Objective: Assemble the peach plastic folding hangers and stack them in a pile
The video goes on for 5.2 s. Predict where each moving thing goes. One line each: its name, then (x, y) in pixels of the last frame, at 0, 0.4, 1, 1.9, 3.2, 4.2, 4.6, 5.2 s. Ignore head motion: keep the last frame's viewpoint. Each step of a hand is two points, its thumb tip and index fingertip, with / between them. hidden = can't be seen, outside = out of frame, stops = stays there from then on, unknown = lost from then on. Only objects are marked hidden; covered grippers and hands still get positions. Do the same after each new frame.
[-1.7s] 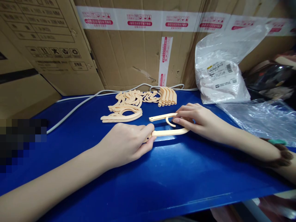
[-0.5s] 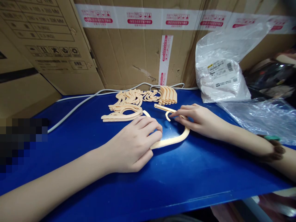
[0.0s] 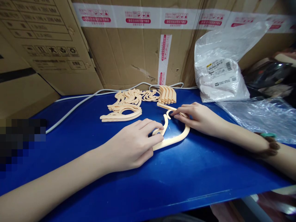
peach plastic folding hanger: (173, 128) (174, 128) (172, 129) (172, 131) (169, 135) (150, 137) stops
left hand: (152, 143)/(159, 144) (154, 143)/(161, 141) (162, 149)/(156, 142) (160, 145)/(159, 145) (152, 134)/(153, 134) (148, 129)/(149, 130) (146, 128)/(147, 129) (140, 129)/(143, 132)
right hand: (176, 116)/(171, 117) (176, 116)/(172, 117) (176, 116)/(178, 120) (174, 122)/(177, 124) (172, 138)/(174, 137) (170, 135)/(166, 130) (170, 136)/(166, 131) (170, 139)/(167, 137)

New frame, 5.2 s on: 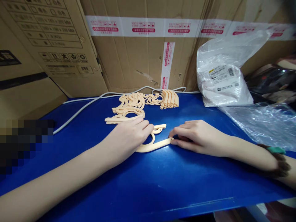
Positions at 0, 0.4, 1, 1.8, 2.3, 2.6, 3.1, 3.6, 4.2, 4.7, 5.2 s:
peach plastic folding hanger: (153, 139) (151, 138) (153, 139) (151, 139) (153, 139) (156, 138) (161, 135) (161, 135) (160, 133) (162, 132) (163, 132)
small peach plastic hanger clip: hidden hidden hidden (134, 94) (155, 87) (177, 125) (179, 132) (176, 129) (176, 129) (178, 130) (180, 131)
left hand: (145, 132)/(147, 135) (144, 133)/(146, 136) (157, 145)/(159, 133) (152, 150)/(152, 145) (155, 148)/(155, 144) (158, 145)/(155, 145) (164, 143)/(158, 146) (163, 143)/(157, 146) (162, 141)/(156, 146) (162, 139)/(157, 144) (162, 141)/(165, 139)
right hand: (173, 143)/(170, 141) (173, 141)/(169, 137) (154, 108)/(155, 106) (134, 96)/(139, 97) (157, 94)/(157, 96) (176, 127)/(176, 124) (181, 135)/(176, 136) (178, 132)/(174, 135) (178, 131)/(177, 138) (177, 134)/(186, 144) (176, 137)/(175, 144)

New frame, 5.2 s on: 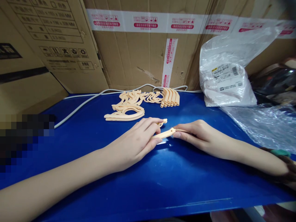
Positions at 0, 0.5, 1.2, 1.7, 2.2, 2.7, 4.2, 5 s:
peach plastic folding hanger: (161, 131) (161, 131) (162, 132) (164, 134) (164, 136) (164, 136) (165, 138) (165, 139)
small peach plastic hanger clip: (179, 130) (176, 131) (176, 132) (178, 135) (181, 138) (181, 138) (184, 141) (184, 142)
left hand: (160, 139)/(163, 137) (160, 141)/(162, 142) (160, 141)/(161, 144) (162, 142)/(160, 147) (161, 144)/(162, 149) (161, 145)/(162, 148) (162, 147)/(162, 149) (162, 148)/(163, 149)
right hand: (174, 135)/(173, 143) (175, 136)/(170, 137) (176, 138)/(173, 135) (177, 141)/(177, 140) (177, 141)/(184, 145) (176, 141)/(183, 144) (174, 146)/(185, 146) (175, 146)/(187, 147)

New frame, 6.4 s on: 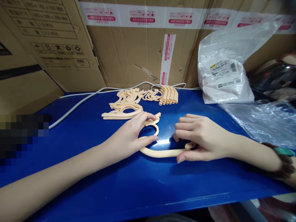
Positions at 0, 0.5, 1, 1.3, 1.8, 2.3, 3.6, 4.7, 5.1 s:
small peach plastic hanger clip: (190, 146) (188, 144) (189, 146) (190, 147) (189, 135) (188, 136) (163, 152) hidden hidden
left hand: (159, 137)/(159, 122) (159, 140)/(158, 123) (159, 139)/(157, 124) (159, 139)/(157, 123) (157, 137)/(156, 123) (156, 136)/(157, 122) (149, 127)/(156, 123) (145, 128)/(158, 124) (145, 128)/(158, 125)
right hand: (177, 164)/(181, 146) (175, 165)/(183, 147) (175, 166)/(187, 149) (175, 165)/(187, 148) (176, 141)/(191, 133) (172, 146)/(183, 133) (176, 176)/(169, 161) (175, 151)/(168, 147) (172, 148)/(173, 139)

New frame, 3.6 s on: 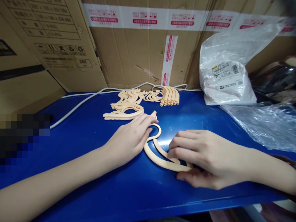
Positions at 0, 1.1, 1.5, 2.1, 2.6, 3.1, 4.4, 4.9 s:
peach plastic folding hanger: (157, 147) (160, 138) (161, 138) (161, 137) (167, 134) (165, 135) (122, 98) (125, 107)
left hand: (152, 129)/(158, 124) (147, 130)/(160, 126) (147, 130)/(160, 127) (150, 133)/(162, 128) (153, 136)/(163, 123) (164, 153)/(163, 122) (131, 106)/(128, 87) (126, 114)/(132, 96)
right hand: (179, 179)/(172, 164) (178, 153)/(171, 149) (175, 150)/(175, 141) (176, 146)/(173, 135) (179, 132)/(175, 130) (175, 150)/(177, 141) (178, 133)/(174, 128) (179, 134)/(174, 129)

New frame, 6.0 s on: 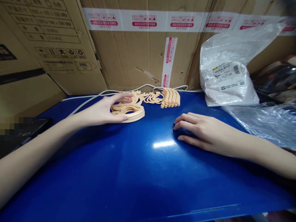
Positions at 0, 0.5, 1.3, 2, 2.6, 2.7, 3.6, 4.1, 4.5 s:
left hand: (131, 119)/(134, 97) (131, 118)/(133, 96) (131, 118)/(133, 95) (132, 118)/(134, 96) (131, 117)/(133, 97) (132, 118)/(134, 96) (114, 122)/(118, 95) stops

